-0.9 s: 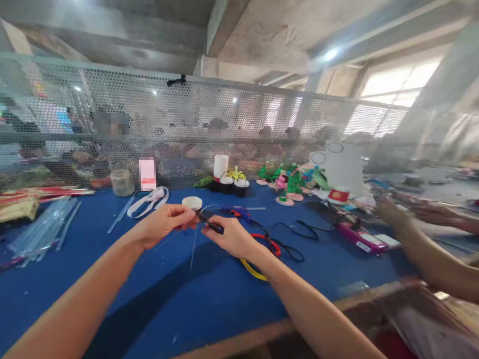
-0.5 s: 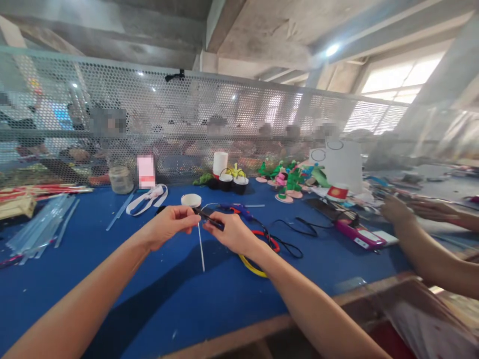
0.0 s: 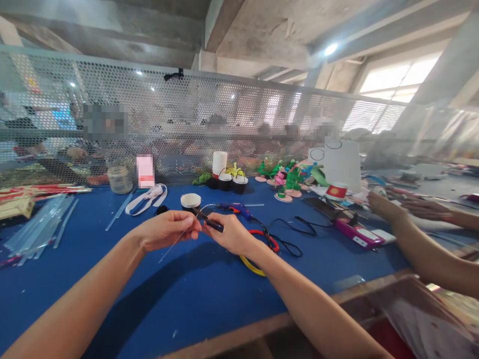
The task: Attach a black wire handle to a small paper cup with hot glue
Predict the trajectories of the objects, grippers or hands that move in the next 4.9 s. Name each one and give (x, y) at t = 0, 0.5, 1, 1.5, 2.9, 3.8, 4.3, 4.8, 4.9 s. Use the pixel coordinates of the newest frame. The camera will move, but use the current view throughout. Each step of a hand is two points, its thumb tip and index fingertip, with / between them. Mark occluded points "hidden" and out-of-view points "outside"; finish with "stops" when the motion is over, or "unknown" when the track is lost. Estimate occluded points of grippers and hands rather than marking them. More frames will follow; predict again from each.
left hand: (195, 218)/(195, 231) (195, 221)/(200, 231) (193, 218)/(187, 223) (199, 217)/(190, 223) (197, 217)/(190, 224) (197, 221)/(199, 227) (197, 219)/(190, 226) (190, 211)/(195, 219) (192, 216)/(196, 224)
right hand: (204, 227)/(202, 232) (204, 225)/(202, 228) (207, 222)/(206, 223) (202, 228)/(203, 227) (206, 224)/(206, 224) (206, 223)/(204, 228) (201, 229)/(204, 223) (202, 225)/(203, 227) (202, 226)/(203, 228)

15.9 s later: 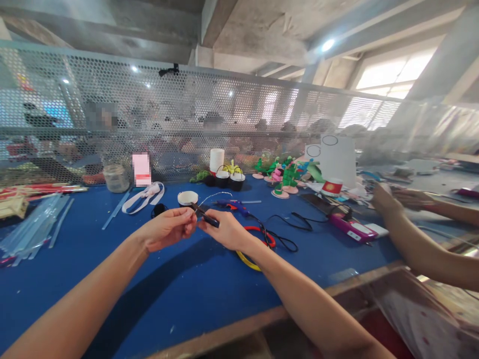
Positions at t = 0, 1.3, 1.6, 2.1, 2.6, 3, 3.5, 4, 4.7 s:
black-handled pliers: (205, 216) (199, 242) (205, 219) (228, 196) (217, 207) (202, 218) (202, 218) (203, 218) (202, 223)
thin wire: (196, 209) (186, 230) (178, 212) (200, 210) (180, 257) (183, 219) (183, 221) (187, 214) (188, 218)
left hand: (195, 214)/(192, 221) (198, 219)/(207, 218) (182, 200)/(185, 201) (196, 222)/(195, 233) (201, 215)/(200, 227) (187, 206)/(187, 215) (188, 208)/(192, 219) (188, 211)/(191, 221) (188, 218)/(192, 229)
right hand: (199, 223)/(202, 228) (199, 263)/(198, 272) (199, 229)/(193, 235) (212, 203)/(214, 198) (202, 215)/(203, 212) (195, 227)/(197, 221) (196, 225)/(198, 224) (198, 223)/(200, 228) (196, 227)/(198, 231)

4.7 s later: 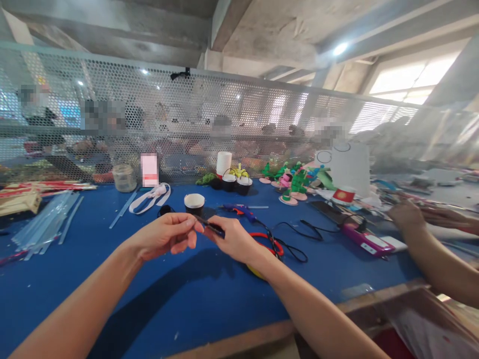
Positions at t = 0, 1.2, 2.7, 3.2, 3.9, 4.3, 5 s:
left hand: (197, 222)/(200, 232) (199, 234)/(195, 245) (196, 216)/(199, 219) (196, 217)/(197, 225) (200, 225)/(201, 234) (202, 219)/(202, 226) (200, 226)/(196, 235)
right hand: (204, 230)/(205, 235) (206, 235)/(205, 235) (202, 233)/(207, 230) (204, 230)/(206, 231) (208, 233)/(210, 222) (206, 230)/(211, 218) (207, 233)/(211, 222)

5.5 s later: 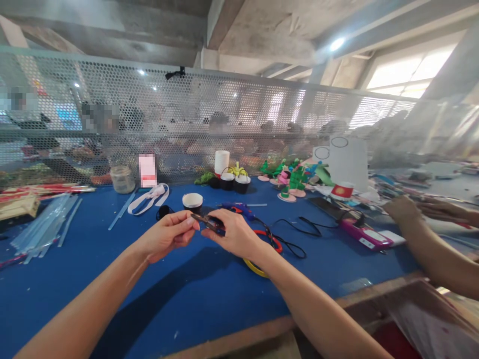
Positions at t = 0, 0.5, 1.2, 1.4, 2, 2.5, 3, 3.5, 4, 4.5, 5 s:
black-handled pliers: (210, 223) (211, 224) (210, 224) (208, 224) (209, 218) (209, 219) (209, 217) (211, 217) (199, 257) (210, 270) (210, 270)
thin wire: (192, 215) (193, 217) (195, 215) (194, 216) (194, 211) (195, 212) (196, 212) (187, 212) (189, 214) (208, 227) (210, 227)
left hand: (197, 220)/(196, 229) (196, 221)/(195, 230) (197, 219)/(199, 228) (197, 218)/(198, 227) (194, 214)/(197, 220) (195, 216)/(198, 221) (196, 217)/(200, 223) (189, 211)/(191, 215) (193, 213)/(190, 218) (212, 228)/(208, 238) (216, 230)/(211, 239)
right hand: (203, 231)/(206, 221) (202, 235)/(205, 221) (201, 230)/(202, 232) (200, 229)/(202, 231) (202, 228)/(207, 218) (201, 230)/(207, 221) (203, 224)/(208, 223) (204, 228)/(211, 221) (187, 252)/(191, 231) (209, 218)/(210, 220) (210, 215)/(214, 214)

